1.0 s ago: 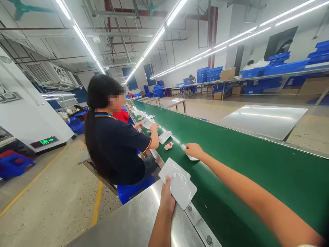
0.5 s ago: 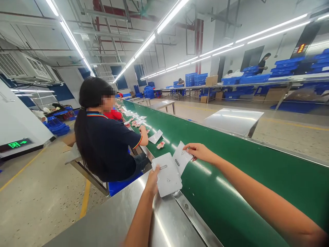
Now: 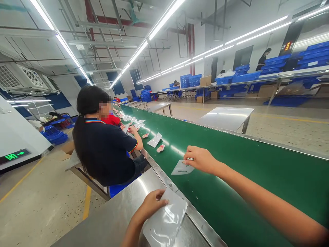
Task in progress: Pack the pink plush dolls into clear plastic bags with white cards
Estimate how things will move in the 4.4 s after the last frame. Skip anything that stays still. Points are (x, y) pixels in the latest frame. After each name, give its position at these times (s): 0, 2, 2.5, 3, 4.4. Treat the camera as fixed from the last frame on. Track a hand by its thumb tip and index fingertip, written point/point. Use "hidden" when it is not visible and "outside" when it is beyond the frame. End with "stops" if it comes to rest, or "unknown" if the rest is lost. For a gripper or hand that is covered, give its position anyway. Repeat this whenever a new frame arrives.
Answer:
clear bag with white card: (182, 168) (152, 176) (149, 188) (146, 202) (176, 201)
clear bag with white card: (166, 220) (169, 238) stops
pink plush doll: (160, 148) (184, 193) (197, 213) stops
left hand: (167, 200)/(167, 191) (146, 174)/(149, 171) (137, 177)/(141, 170) (142, 198)/(146, 194) unknown
right hand: (185, 161)/(188, 162) (180, 183)/(183, 185) (163, 183)/(161, 185) (166, 189)/(165, 190) (180, 190)/(178, 193)

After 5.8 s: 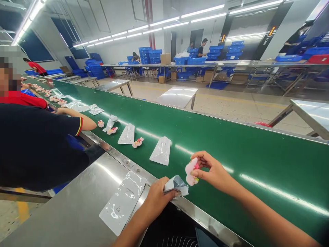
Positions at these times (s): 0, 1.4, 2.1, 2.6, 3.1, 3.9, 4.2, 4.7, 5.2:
clear bag with white card: (176, 185) (225, 179) (225, 179) (225, 179) (225, 179) (225, 179) hidden hidden hidden
clear bag with white card: (122, 202) (121, 196) (147, 183) (155, 178) (159, 177) (180, 172) stops
clear bag with white card: hidden hidden (123, 194) (123, 194) (123, 194) (126, 196) (121, 199) (141, 191) (146, 181)
pink plush doll: (137, 143) (137, 143) (157, 159) (156, 163) hidden hidden hidden hidden hidden
pink plush doll: (112, 130) (112, 130) (112, 130) (112, 130) (112, 130) (112, 130) (112, 130) (112, 130) (165, 154)
left hand: (177, 192)/(173, 191) (118, 181)/(122, 180) (153, 179)/(155, 180) (161, 180)/(158, 178) (168, 180)/(170, 175) (123, 182)/(122, 178) (123, 182)/(121, 182) (140, 183)/(146, 183) (151, 185)/(151, 178)
right hand: (191, 173)/(192, 163) (166, 165)/(162, 156) (161, 150)/(165, 153) (164, 154)/(169, 158) (163, 186)/(164, 183) (163, 157)/(161, 153) (136, 175)/(131, 172) (151, 164)/(152, 167) (161, 152)/(162, 153)

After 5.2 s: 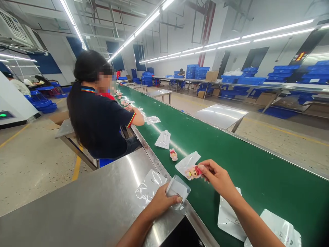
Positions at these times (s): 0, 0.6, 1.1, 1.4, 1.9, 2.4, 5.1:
clear bag with white card: (178, 191) (190, 192) (237, 211) (240, 212) (240, 212) (240, 212) hidden
clear bag with white card: (150, 189) (150, 189) (151, 192) (156, 191) (178, 210) (183, 193) (192, 154)
pink plush doll: (173, 154) (173, 154) (173, 154) (173, 154) (173, 154) (195, 173) hidden
left hand: (181, 198)/(180, 191) (196, 204)/(195, 195) (153, 179)/(152, 170) (158, 180)/(156, 178) (178, 200)/(182, 203) (185, 202)/(182, 195) (132, 148)/(146, 165)
right hand: (200, 169)/(199, 170) (194, 198)/(193, 202) (232, 191)/(239, 194) (198, 185)/(195, 175) (189, 181)/(188, 183) (198, 165)/(198, 170) (175, 148)/(177, 146)

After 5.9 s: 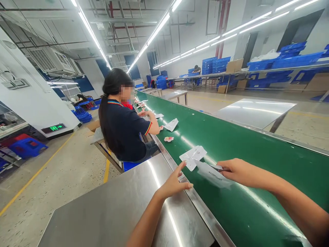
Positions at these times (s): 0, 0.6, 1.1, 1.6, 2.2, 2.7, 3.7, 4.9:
clear bag with white card: (213, 175) (169, 203) (168, 207) (171, 183) (173, 178) (185, 183) (230, 179) (230, 179)
clear bag with white card: hidden hidden hidden (174, 216) (174, 216) (174, 216) (177, 200) (180, 187)
pink plush doll: (169, 139) (169, 139) (169, 139) (178, 151) (180, 159) hidden hidden hidden
pink plush doll: hidden (169, 137) (169, 137) (169, 137) (169, 137) (169, 137) (169, 137) (186, 175)
left hand: (192, 186)/(187, 163) (168, 196)/(167, 196) (157, 192)/(161, 184) (169, 176)/(173, 175) (178, 182)/(175, 180) (193, 190)/(190, 187) (177, 184)/(173, 183) (184, 188)/(182, 182)
right hand: (221, 172)/(225, 178) (178, 192)/(177, 183) (172, 188)/(172, 185) (178, 152)/(180, 157) (181, 155)/(183, 152) (184, 188)/(188, 189) (180, 187)/(178, 186) (180, 169)/(183, 171)

